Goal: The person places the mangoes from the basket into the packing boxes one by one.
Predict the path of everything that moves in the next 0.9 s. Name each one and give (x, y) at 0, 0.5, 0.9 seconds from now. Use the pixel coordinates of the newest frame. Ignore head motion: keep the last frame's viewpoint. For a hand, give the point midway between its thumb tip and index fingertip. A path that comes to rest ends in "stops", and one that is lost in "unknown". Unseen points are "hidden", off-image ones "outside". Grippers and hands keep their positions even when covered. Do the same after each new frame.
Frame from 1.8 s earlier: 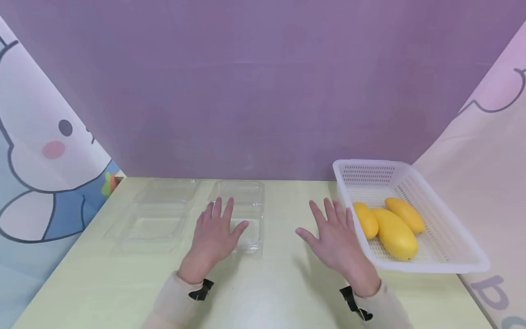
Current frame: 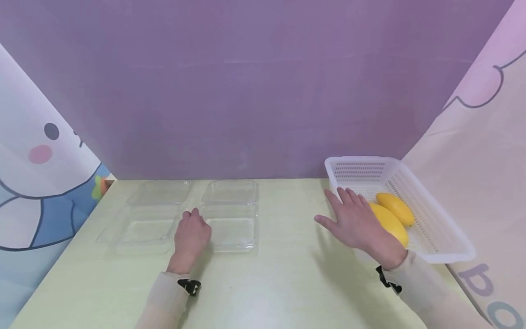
right hand: (321, 204) (329, 196) (331, 187)

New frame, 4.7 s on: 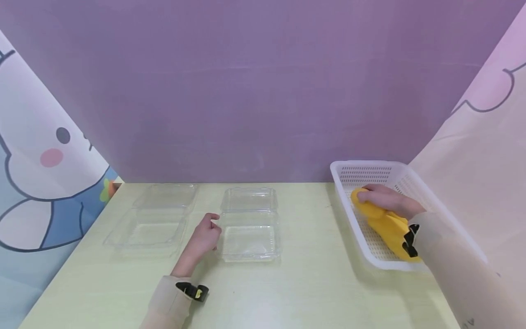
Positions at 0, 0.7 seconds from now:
right hand: (356, 198) (353, 184)

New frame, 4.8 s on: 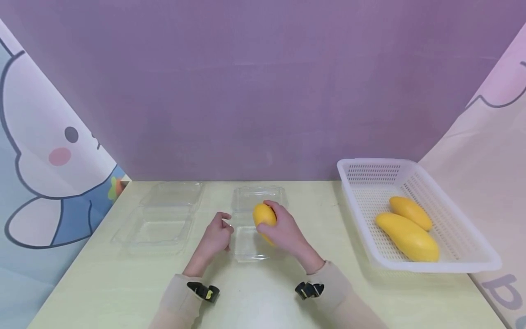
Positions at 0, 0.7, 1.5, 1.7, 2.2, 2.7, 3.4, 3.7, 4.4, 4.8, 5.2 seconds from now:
small yellow mango: (267, 224) (253, 230) (247, 234) (247, 234) (247, 235) (251, 238) stops
right hand: (260, 213) (247, 227) (241, 234) (241, 233) (242, 233) (250, 226) (262, 211) (272, 206) (302, 190) (320, 184) (338, 177)

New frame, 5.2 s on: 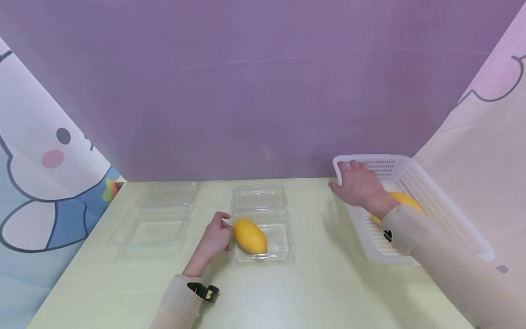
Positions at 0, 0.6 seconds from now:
right hand: (334, 174) (356, 168)

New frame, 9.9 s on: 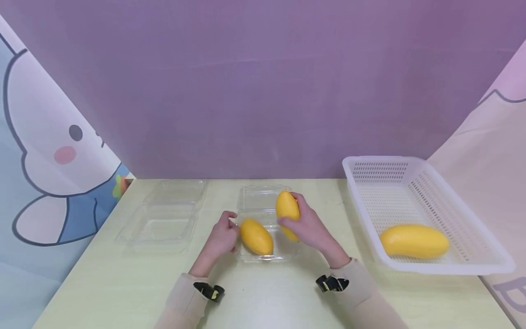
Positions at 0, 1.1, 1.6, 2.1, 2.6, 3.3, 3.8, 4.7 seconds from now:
small yellow mango: (288, 217) (274, 224) (274, 226) (276, 229) (282, 234) stops
right hand: (281, 207) (266, 220) (267, 218) (270, 219) (273, 219) (288, 198) (292, 201) (291, 204)

